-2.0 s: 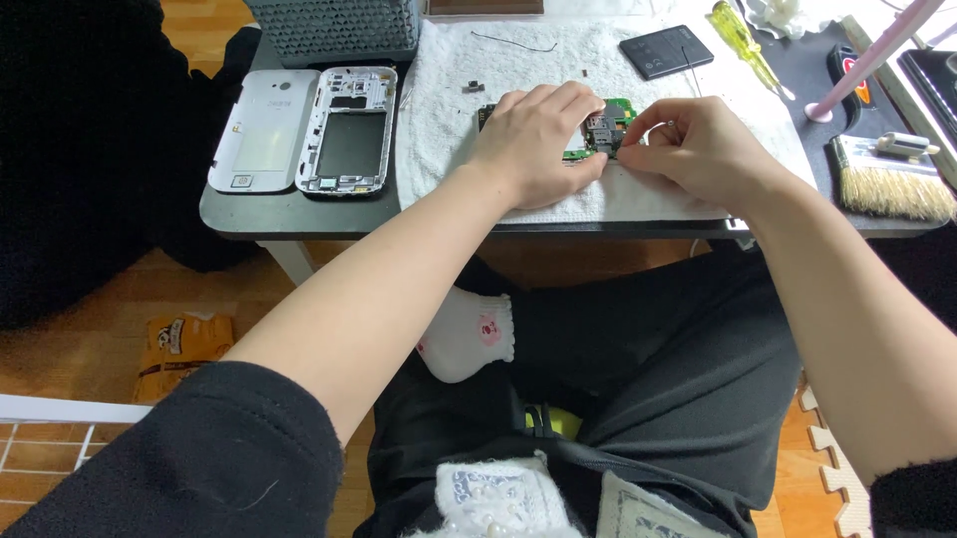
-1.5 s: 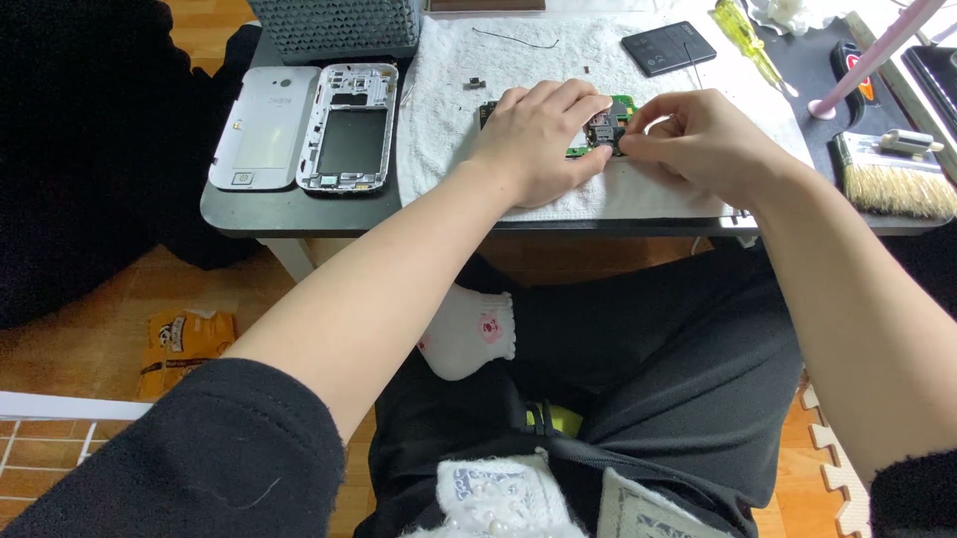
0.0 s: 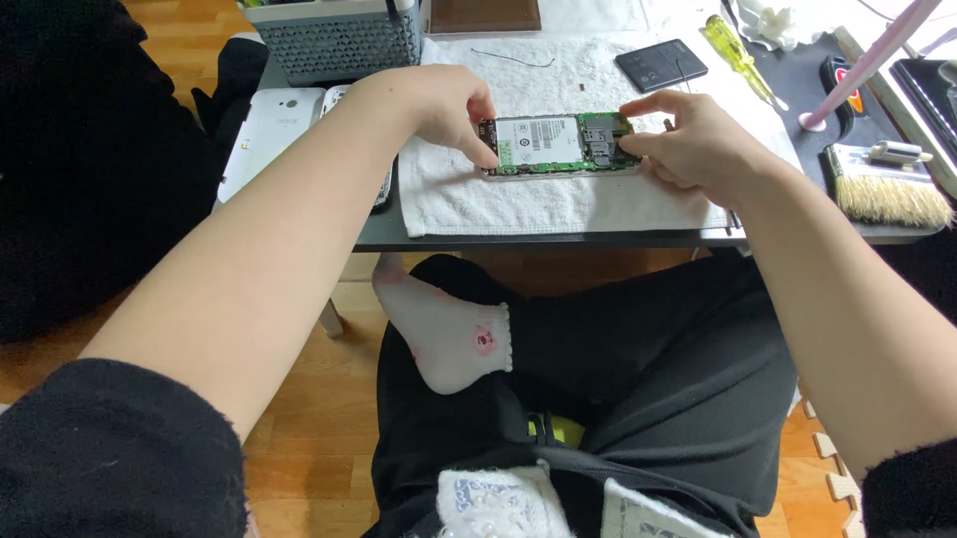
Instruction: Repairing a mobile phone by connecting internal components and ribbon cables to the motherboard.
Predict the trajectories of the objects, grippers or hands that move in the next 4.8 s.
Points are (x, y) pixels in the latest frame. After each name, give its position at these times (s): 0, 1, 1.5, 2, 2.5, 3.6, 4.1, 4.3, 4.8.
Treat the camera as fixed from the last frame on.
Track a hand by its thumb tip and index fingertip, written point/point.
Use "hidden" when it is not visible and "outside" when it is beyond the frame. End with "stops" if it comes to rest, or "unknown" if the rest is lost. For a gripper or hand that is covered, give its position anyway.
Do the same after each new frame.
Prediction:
left hand: (497, 166)/(489, 118) (552, 171)/(503, 121) (548, 173)/(513, 118) (547, 174)/(513, 119) (578, 175)/(522, 124) (576, 172)/(512, 135) (552, 176)/(506, 125) (534, 175)/(506, 126) (522, 175)/(482, 131)
right hand: (624, 144)/(620, 117) (622, 143)/(620, 118) (623, 140)/(620, 117) (605, 139)/(611, 118) (607, 143)/(605, 126) (602, 135)/(600, 134) stops

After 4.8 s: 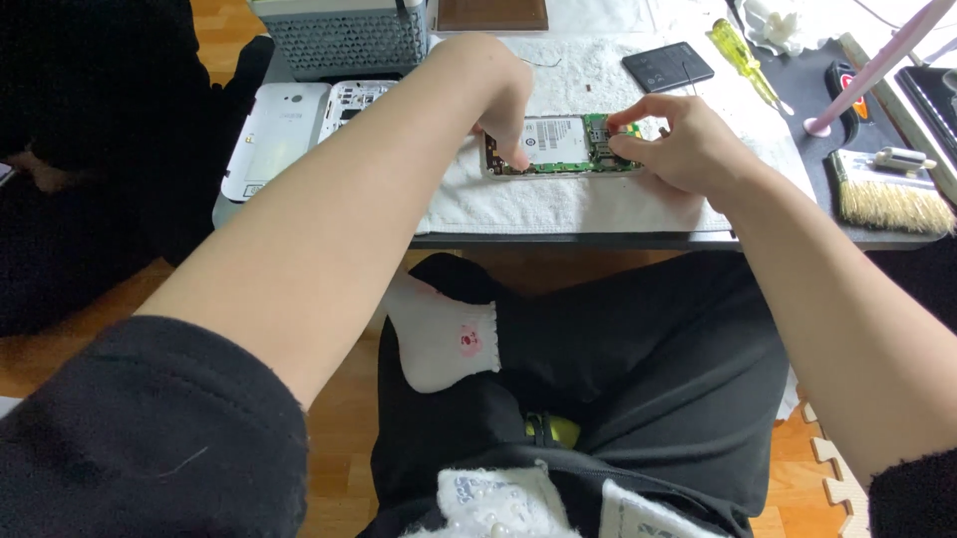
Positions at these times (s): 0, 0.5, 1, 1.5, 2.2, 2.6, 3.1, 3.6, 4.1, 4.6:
left hand: (529, 176)/(489, 132) (526, 173)/(488, 129) (538, 182)/(498, 128) (526, 154)/(487, 120) (530, 161)/(521, 166) (532, 155)/(522, 167) (523, 153)/(517, 170) (525, 155)/(521, 167) (517, 157)/(516, 169) (523, 157)/(512, 168)

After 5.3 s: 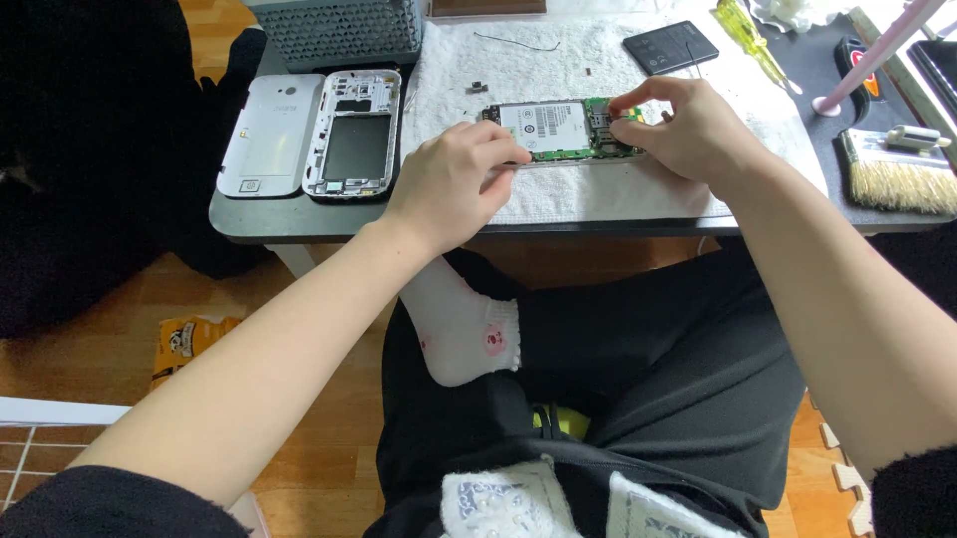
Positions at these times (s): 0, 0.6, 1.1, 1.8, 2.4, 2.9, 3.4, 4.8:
phone display chassis: (562, 130) (562, 131) (563, 133) (563, 129) (561, 132) (555, 110) (559, 128) (621, 122)
green motherboard: (607, 127) (607, 128) (607, 130) (614, 128) (614, 128) (625, 108) (622, 124) (687, 123)
tiny dark phone component: (588, 70) (588, 70) (588, 70) (588, 70) (615, 86) (639, 99) (633, 133) hidden
left hand: (505, 170)/(524, 166) (516, 187)/(527, 174) (524, 200)/(527, 167) (577, 209)/(521, 185) (548, 155)/(517, 177) (616, 88)/(619, 65) (619, 116)/(620, 101) (691, 149)/(681, 98)
right hand: (611, 122)/(610, 117) (612, 123)/(609, 118) (612, 124)/(611, 119) (609, 97)/(620, 109) (584, 80)/(586, 74) (636, 97)/(644, 103) (637, 136)/(645, 144) (591, 50)/(583, 51)

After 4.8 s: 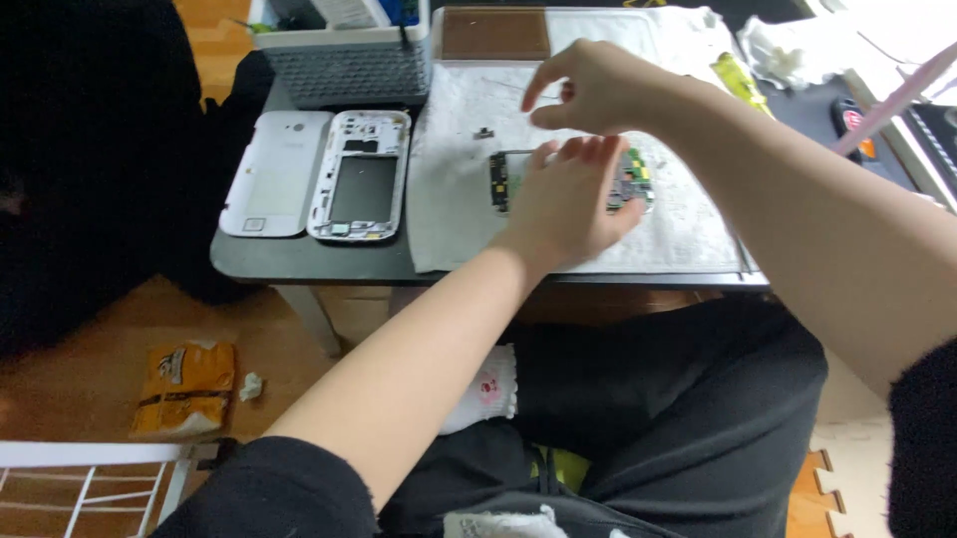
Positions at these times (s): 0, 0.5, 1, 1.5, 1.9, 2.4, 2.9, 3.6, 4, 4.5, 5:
phone display chassis: (571, 179) (615, 175) (559, 164) (558, 170) (533, 179) (537, 163) (542, 101) (513, 136) (517, 160) (529, 154) (530, 134)
green motherboard: (631, 178) (676, 177) (612, 158) (610, 164) (581, 172) (581, 139) (566, 56) hidden hidden (566, 174) (566, 174)
small camera module with flex connector: (483, 134) (548, 100) (655, 119) (644, 117) (631, 139) (636, 136) (616, 113) (624, 126) (622, 142) (613, 163) (590, 155)
left hand: (637, 201)/(624, 155) (686, 200)/(668, 156) (622, 183)/(614, 132) (622, 190)/(610, 136) (603, 208)/(588, 130) (606, 170)/(590, 86) (603, 78)/(545, 12) (554, 138)/(596, 101) (579, 191)/(581, 136) (579, 148)/(574, 142) (582, 115)/(530, 141)
right hand: (538, 115)/(531, 114) (547, 110)/(549, 105) (661, 114)/(658, 127) (650, 115)/(631, 113) (629, 143)/(625, 143) (635, 143)/(634, 146) (616, 112)/(601, 122) (625, 125)/(617, 119) (622, 148)/(620, 138) (606, 171)/(613, 159) (602, 162)/(589, 153)

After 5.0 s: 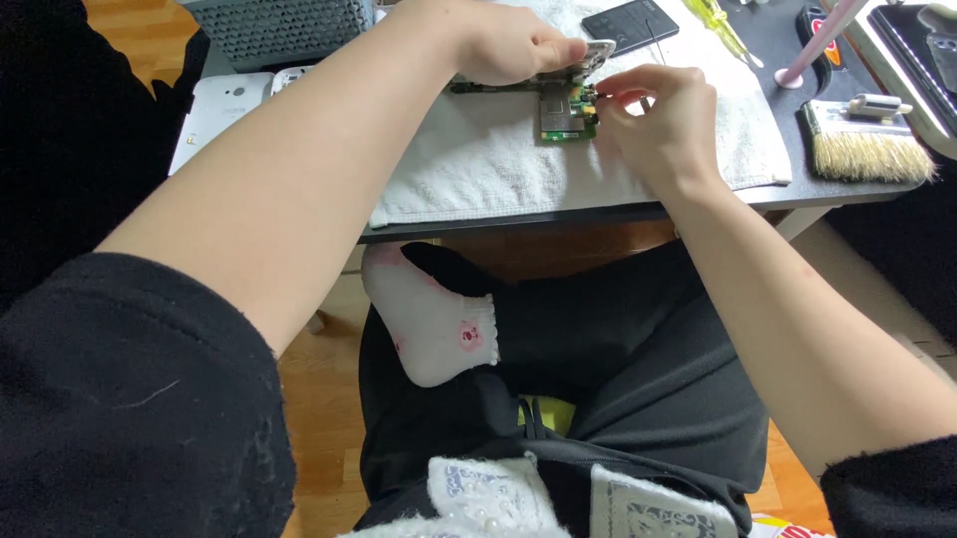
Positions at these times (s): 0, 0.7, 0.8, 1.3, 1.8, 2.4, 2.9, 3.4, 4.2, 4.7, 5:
left hand: (589, 45)/(531, 75) (592, 39)/(557, 76) (592, 36)/(554, 76) (585, 46)/(552, 86) (582, 45)/(531, 74) (583, 45)/(535, 84) (584, 41)/(556, 71) (588, 37)/(554, 86) (589, 38)/(539, 81) (589, 43)/(553, 91) (588, 42)/(554, 91)
right hand: (607, 103)/(594, 93) (603, 102)/(592, 91) (593, 99)/(585, 84) (607, 101)/(570, 91) (596, 100)/(584, 86) (584, 97)/(585, 99) (589, 114)/(580, 96) (584, 96)/(569, 95) (571, 106)/(566, 104) (573, 109)/(583, 120) (574, 110)/(574, 103)

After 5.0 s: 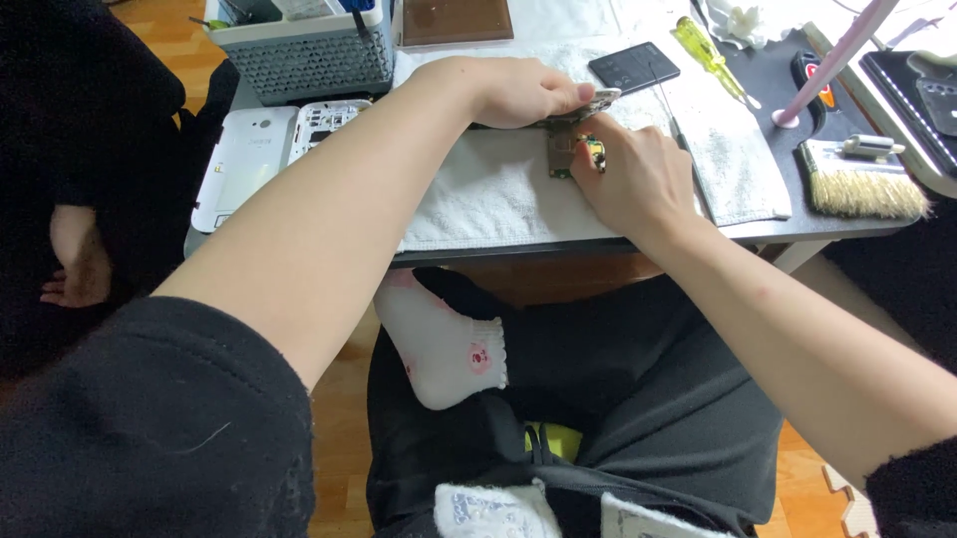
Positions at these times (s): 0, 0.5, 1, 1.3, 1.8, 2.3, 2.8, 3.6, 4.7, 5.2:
phone display chassis: (541, 109) (539, 107) (540, 110) (537, 116) (536, 116) (535, 120) (536, 119) (537, 113) (546, 83) (529, 132)
green motherboard: (565, 151) (565, 150) (565, 150) (562, 152) (561, 153) (562, 153) (572, 152) (575, 148) (585, 71) (561, 78)
left hand: (597, 88)/(564, 129) (596, 90)/(556, 132) (598, 91)/(571, 133) (599, 94)/(573, 129) (596, 98)/(579, 119) (595, 100)/(564, 136) (595, 102)/(559, 135) (595, 99)/(569, 130) (560, 95)/(568, 95) (554, 73)/(565, 101)
right hand: (582, 147)/(582, 140) (575, 147)/(582, 152) (575, 147)/(588, 146) (575, 148)/(589, 147) (575, 140)/(591, 154) (575, 147)/(588, 150) (603, 146)/(604, 153) (594, 183)/(612, 139) (608, 79)/(631, 47) (600, 58)/(594, 92)

